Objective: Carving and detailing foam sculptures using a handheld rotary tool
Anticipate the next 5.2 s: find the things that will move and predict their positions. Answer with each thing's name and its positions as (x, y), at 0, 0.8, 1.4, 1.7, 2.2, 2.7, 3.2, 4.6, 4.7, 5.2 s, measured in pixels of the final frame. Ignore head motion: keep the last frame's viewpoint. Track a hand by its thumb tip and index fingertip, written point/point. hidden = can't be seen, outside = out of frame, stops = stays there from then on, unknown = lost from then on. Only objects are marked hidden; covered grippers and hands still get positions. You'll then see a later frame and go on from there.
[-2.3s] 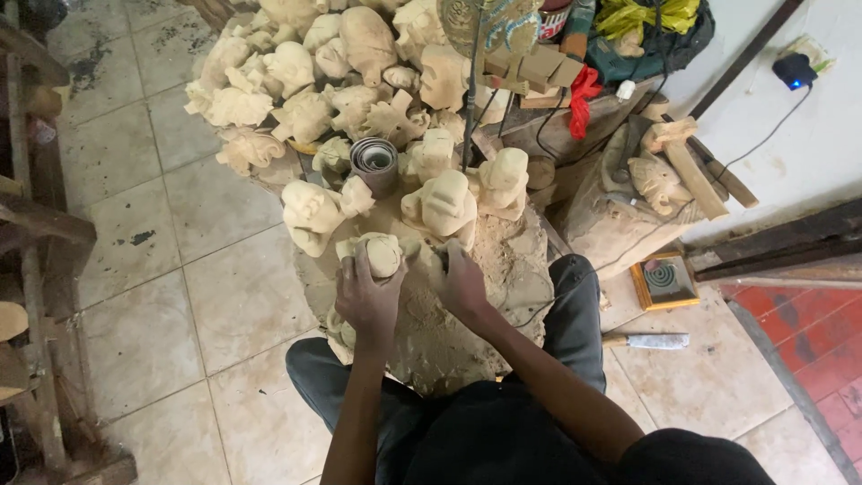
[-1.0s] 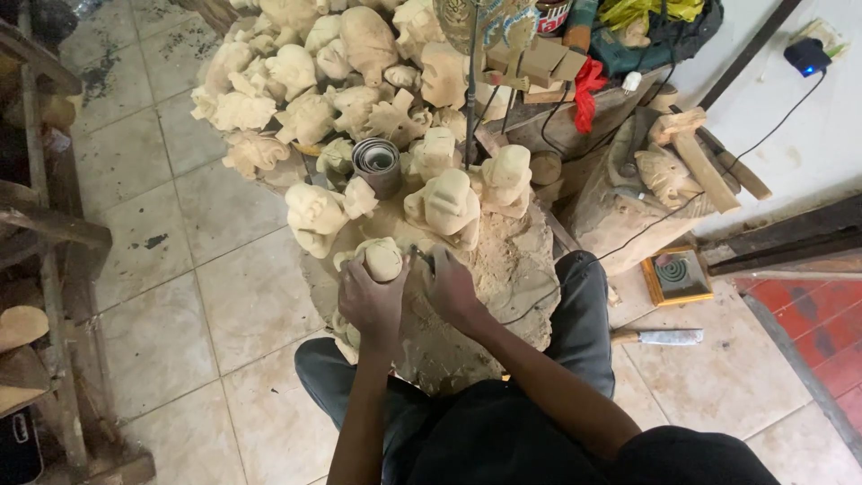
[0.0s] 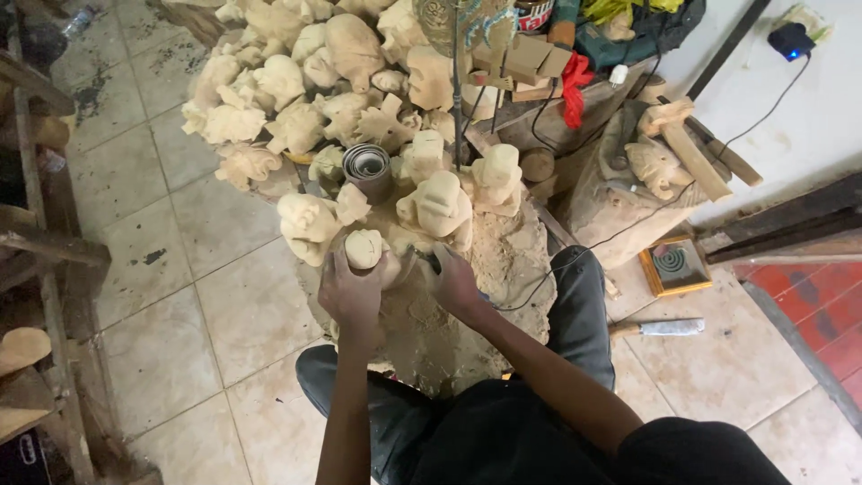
pale carved figurine with round flat end: (373, 256) (386, 265) (391, 268) (391, 268) (387, 266) (382, 266) (376, 265) stops
black corded rotary tool: (434, 263) (438, 268) (449, 273) (449, 272) (444, 269) (442, 272) (439, 272) (436, 267) (431, 274) (434, 258)
left hand: (386, 255)/(348, 238) (398, 273)/(377, 259) (414, 275)/(382, 260) (418, 272)/(382, 259) (415, 269)/(374, 259) (411, 269)/(368, 261) (403, 268)/(360, 261) (393, 269)/(353, 263) (395, 267)/(355, 261) (386, 256)/(349, 245)

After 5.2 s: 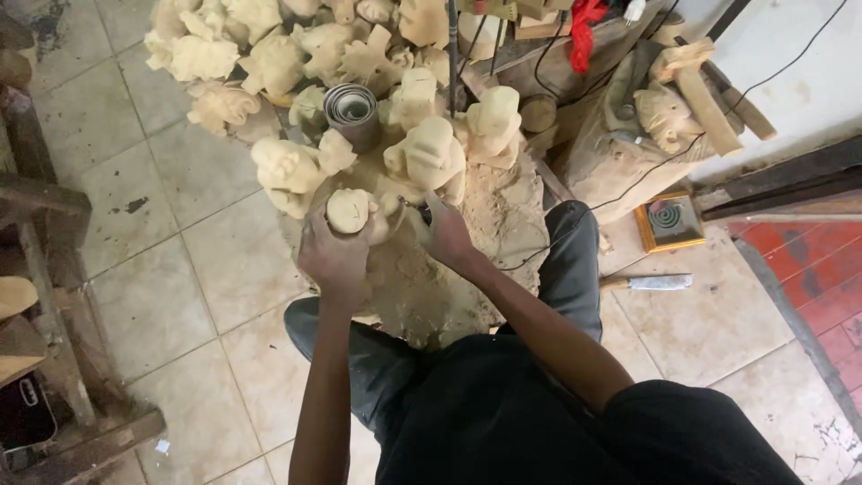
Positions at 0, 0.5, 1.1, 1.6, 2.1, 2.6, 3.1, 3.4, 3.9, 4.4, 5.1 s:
right hand: (409, 212)/(420, 213) (399, 228)/(407, 221) (410, 207)/(419, 200) (403, 218)/(413, 217) (409, 211)/(419, 210) (399, 207)/(411, 200) (407, 213)/(416, 204) stops

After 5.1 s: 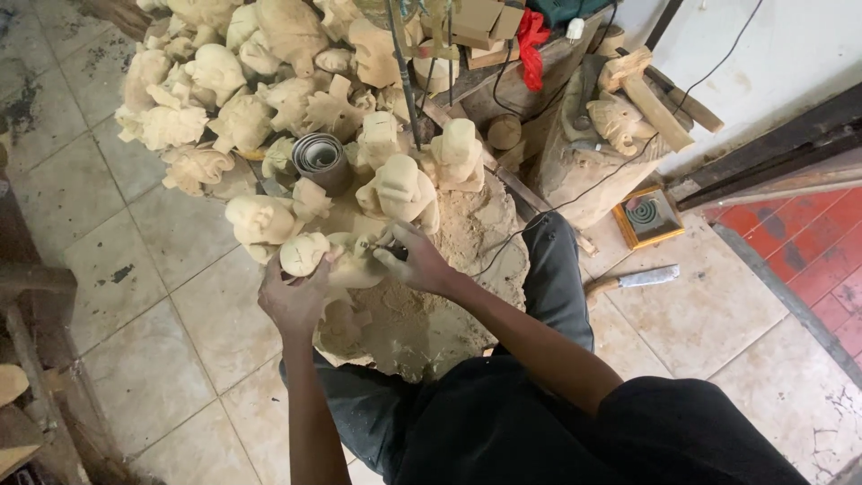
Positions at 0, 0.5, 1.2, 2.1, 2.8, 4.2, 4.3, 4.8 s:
left hand: (337, 254)/(288, 244) (335, 252)/(287, 244) (338, 255)/(289, 247) (332, 256)/(284, 250) (334, 259)/(288, 251) (334, 255)/(286, 249) (335, 254)/(287, 248) (334, 258)/(287, 264)

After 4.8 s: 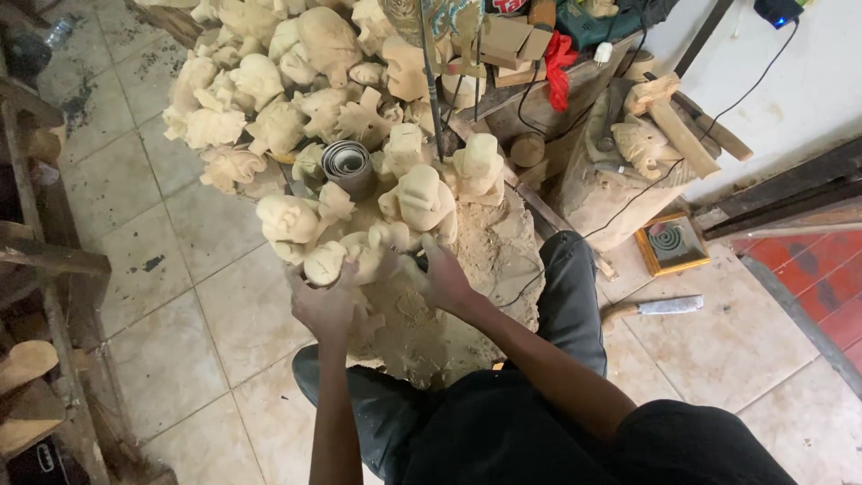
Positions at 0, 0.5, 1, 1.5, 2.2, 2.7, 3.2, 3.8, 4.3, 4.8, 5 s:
left hand: (354, 260)/(310, 262) (358, 262)/(314, 263) (364, 268)/(315, 272) (367, 271)/(326, 263) (366, 270)/(326, 262) (371, 270)/(330, 257) (372, 270)/(329, 260) (360, 267)/(319, 271) (371, 272)/(332, 278) stops

